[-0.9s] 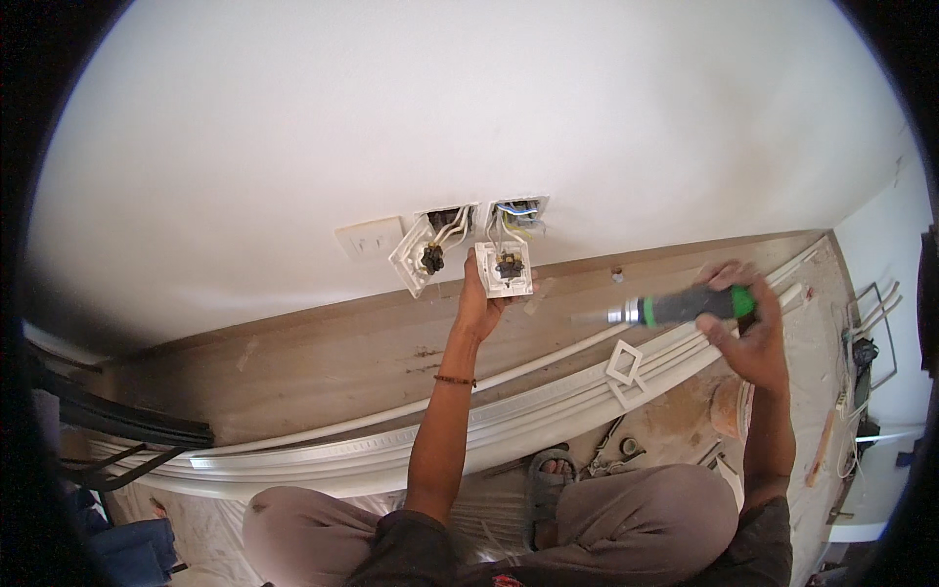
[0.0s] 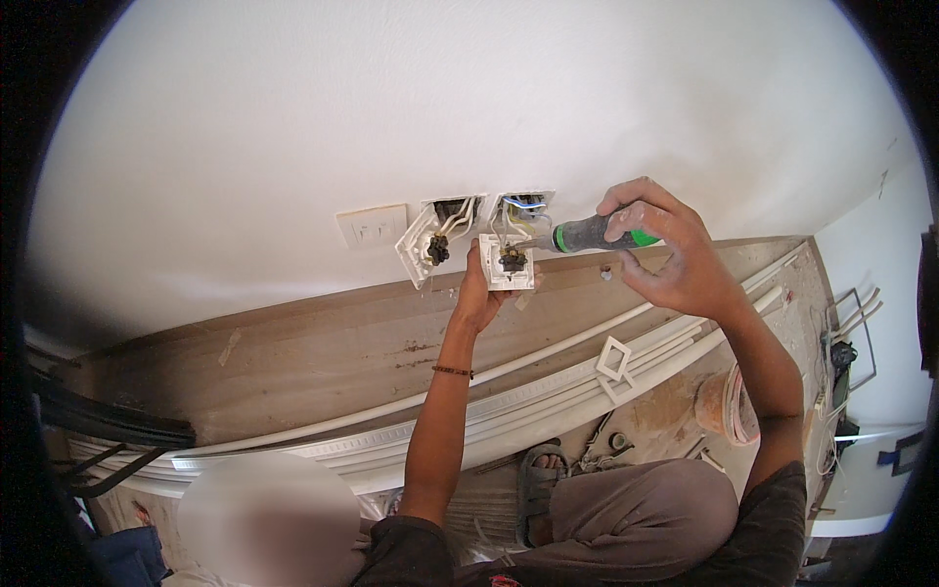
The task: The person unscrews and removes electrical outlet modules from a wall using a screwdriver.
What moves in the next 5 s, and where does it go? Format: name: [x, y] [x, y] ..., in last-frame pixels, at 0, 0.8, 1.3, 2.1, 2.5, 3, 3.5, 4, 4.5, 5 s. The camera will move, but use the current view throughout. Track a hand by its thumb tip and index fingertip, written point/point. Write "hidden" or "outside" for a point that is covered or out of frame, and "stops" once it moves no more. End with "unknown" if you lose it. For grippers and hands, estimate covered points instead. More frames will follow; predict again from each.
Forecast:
green and black screwdriver: [587, 233] [573, 227] [572, 210] [566, 218] [576, 207] [585, 224] [592, 230] [589, 235] [577, 229] [569, 236]
right hand: [631, 258]/[621, 237] [611, 239]/[605, 208] [601, 211]/[598, 183] [589, 229]/[581, 195] [606, 199]/[602, 173] [612, 233]/[609, 200] [620, 242]/[619, 211] [616, 246]/[612, 215] [600, 242]/[597, 210] [593, 255]/[588, 222]

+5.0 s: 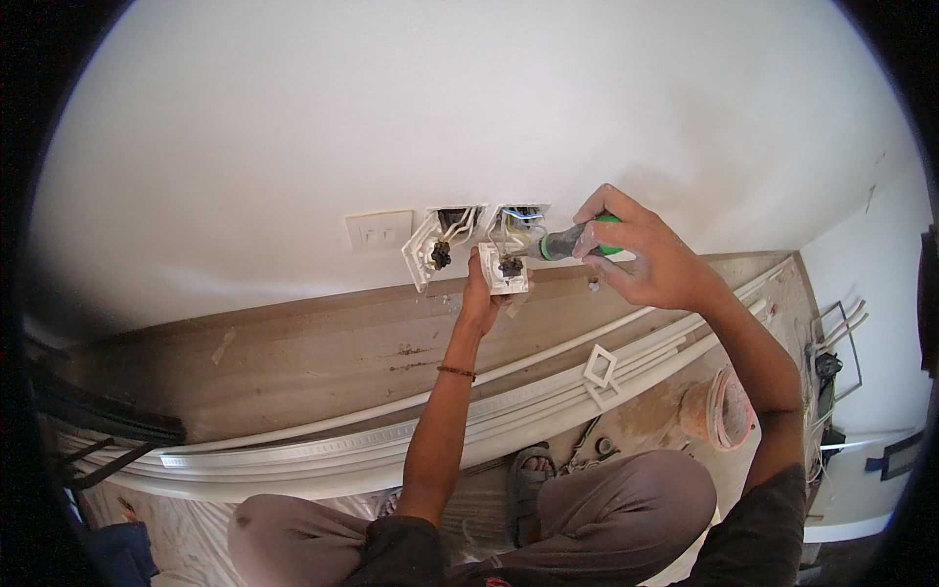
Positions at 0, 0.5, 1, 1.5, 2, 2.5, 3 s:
green and black screwdriver: [565, 244] [564, 238] [547, 307] [587, 382] [567, 397] stops
white square outlet module: [505, 269] [504, 269] [485, 326] [456, 334] [461, 349] stops
left hand: [475, 250]/[513, 250] [475, 247]/[512, 249] [461, 308]/[489, 311] [445, 320]/[432, 325] [430, 325]/[422, 328] [475, 234]/[468, 239] [472, 219]/[470, 237]
right hand: [586, 261]/[582, 231] [589, 249]/[579, 222] [577, 327]/[564, 302] [614, 395]/[621, 381] [586, 412]/[593, 402] [582, 412]/[589, 403] [575, 414]/[584, 405]

